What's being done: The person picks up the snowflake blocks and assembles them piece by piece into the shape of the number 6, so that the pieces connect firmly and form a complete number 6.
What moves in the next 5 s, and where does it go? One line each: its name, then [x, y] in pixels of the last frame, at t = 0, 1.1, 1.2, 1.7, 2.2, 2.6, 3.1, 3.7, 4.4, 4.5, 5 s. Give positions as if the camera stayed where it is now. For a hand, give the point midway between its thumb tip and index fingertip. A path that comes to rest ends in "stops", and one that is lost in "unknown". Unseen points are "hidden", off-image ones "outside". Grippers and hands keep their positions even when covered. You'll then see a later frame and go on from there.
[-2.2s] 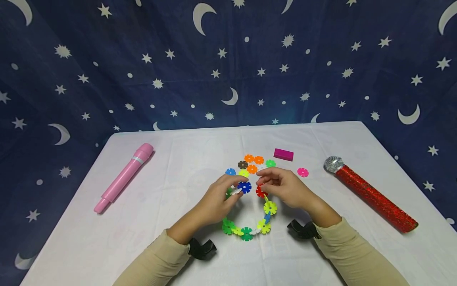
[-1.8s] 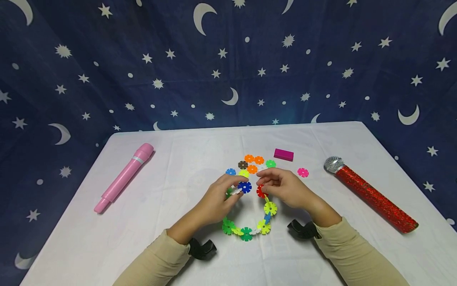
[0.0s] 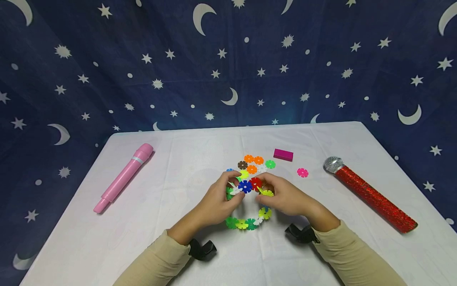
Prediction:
ring of connected snowflake blocks: [248, 206] [247, 207] [247, 207] [247, 207] [246, 207] [246, 206] [245, 206] [246, 206] [223, 174] [219, 170] [218, 170]
dark blue snowflake block: [245, 186] [244, 184] [243, 184] [244, 216] stops
left hand: [244, 185] [246, 185] [245, 184] [240, 187] [242, 189] [243, 190] [243, 191] [244, 190] [212, 159] [208, 157] [208, 157]
right hand: [256, 192] [257, 192] [257, 193] [255, 193] [254, 189] [254, 191] [251, 191] [250, 191] [254, 195] [253, 205] [243, 223]

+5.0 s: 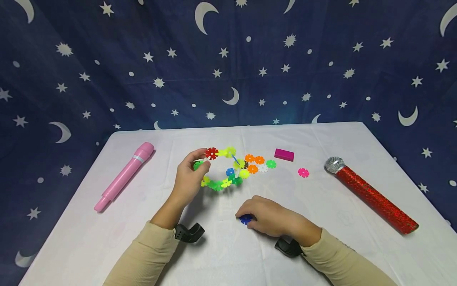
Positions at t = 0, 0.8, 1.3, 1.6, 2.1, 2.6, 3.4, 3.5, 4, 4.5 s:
ring of connected snowflake blocks: [219, 169] [225, 187] [235, 198] [238, 200] [239, 197] [239, 197] [236, 197] [235, 198] [234, 198] [232, 197]
dark blue snowflake block: [246, 218] [253, 190] [260, 175] [257, 182] [257, 183] [256, 185] [243, 183] [241, 184] [240, 187] [238, 186]
pink snowflake block: [303, 172] [303, 172] [303, 172] [303, 172] [303, 172] [303, 172] [303, 172] [303, 172] [304, 172] [283, 172]
left hand: [209, 156] [219, 165] [231, 176] [237, 182] [240, 188] [241, 189] [236, 186] stops
right hand: [244, 222] [251, 193] [261, 177] [258, 184] [257, 186] [255, 187] [291, 169] [295, 169] [305, 173] [286, 176]

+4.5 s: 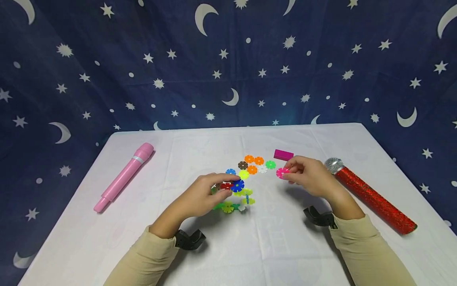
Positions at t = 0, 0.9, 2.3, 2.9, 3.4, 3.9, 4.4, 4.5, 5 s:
ring of connected snowflake blocks: [231, 198] [232, 201] [220, 196] [220, 196] [224, 196] [227, 199] stops
dark blue snowflake block: [237, 186] [239, 190] [219, 183] [222, 183] [224, 180] [228, 185] stops
pink snowflake block: [282, 172] [250, 189] [227, 178] [229, 179] [229, 174] [234, 179] stops
light green snowflake block: [237, 180] [237, 180] [239, 182] [246, 184] [249, 172] [248, 176] [248, 175] [248, 175] [249, 171]
left hand: [237, 188] [241, 193] [223, 183] [225, 184] [227, 182] [232, 187] stops
right hand: [286, 176] [254, 189] [239, 186] [247, 185] [252, 171] [251, 174] [250, 173] stops

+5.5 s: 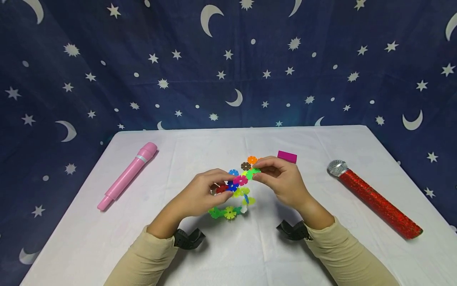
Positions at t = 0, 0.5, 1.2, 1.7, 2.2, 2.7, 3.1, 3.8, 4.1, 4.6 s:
dark blue snowflake block: [233, 186] [233, 187] [232, 181] [234, 181] [236, 184] [236, 185] [236, 184] [225, 170] hidden hidden
pink snowflake block: [240, 180] [240, 181] [241, 177] [241, 176] [244, 177] [243, 178] [243, 177] [228, 162] [225, 168] [222, 170]
light green snowflake block: [253, 173] [252, 174] [252, 172] [252, 169] [252, 170] [252, 171] [251, 170] [232, 153] [228, 159] [224, 161]
left hand: [236, 189] [237, 189] [236, 182] [238, 183] [240, 186] [240, 187] [240, 185] [225, 166] stops
right hand: [256, 174] [255, 174] [255, 172] [256, 170] [256, 170] [254, 172] [254, 172] [248, 181] [248, 185] [264, 172]

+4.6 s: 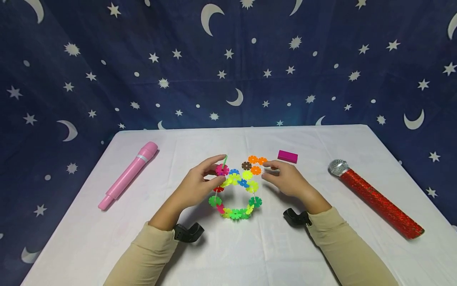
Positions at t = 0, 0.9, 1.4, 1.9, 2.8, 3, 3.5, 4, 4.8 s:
ring of connected snowflake blocks: [235, 196] [235, 198] [235, 199] [235, 198] [241, 208] [241, 208] [241, 209] [240, 209] [238, 203]
pink snowflake block: [222, 170] [223, 172] [223, 174] [221, 176] [232, 186] [231, 186] [232, 188] [232, 190] [224, 181]
light green snowflake block: [225, 160] [227, 163] [227, 167] [226, 170] [239, 182] [240, 182] [242, 185] [242, 187] [231, 175]
light green snowflake block: [274, 166] [272, 169] [269, 170] [274, 176] [251, 175] [250, 176] [250, 179] [249, 183] [236, 170]
left hand: [227, 168] [227, 173] [229, 171] [230, 173] [242, 185] [244, 186] [245, 188] [245, 190] [234, 179]
right hand: [264, 172] [275, 171] [271, 173] [272, 177] [257, 174] [256, 175] [256, 176] [252, 180] [252, 172]

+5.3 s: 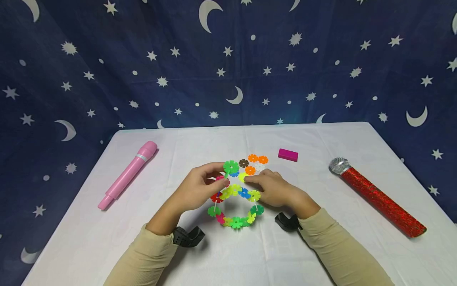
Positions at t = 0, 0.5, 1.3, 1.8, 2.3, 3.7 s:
ring of connected snowflake blocks: [236, 202] [236, 202] [237, 203] [238, 204] [239, 205] [240, 213]
pink snowflake block: [221, 179] [221, 179] [222, 181] [224, 182] [225, 183] [232, 193]
light green snowflake block: [231, 168] [231, 168] [232, 169] [236, 171] stops
neon yellow snowflake block: [243, 177] [256, 182] [259, 170] [253, 171] [253, 174] [247, 169]
right hand: [253, 187] [258, 185] [261, 173] [256, 172] [256, 177] [263, 176]

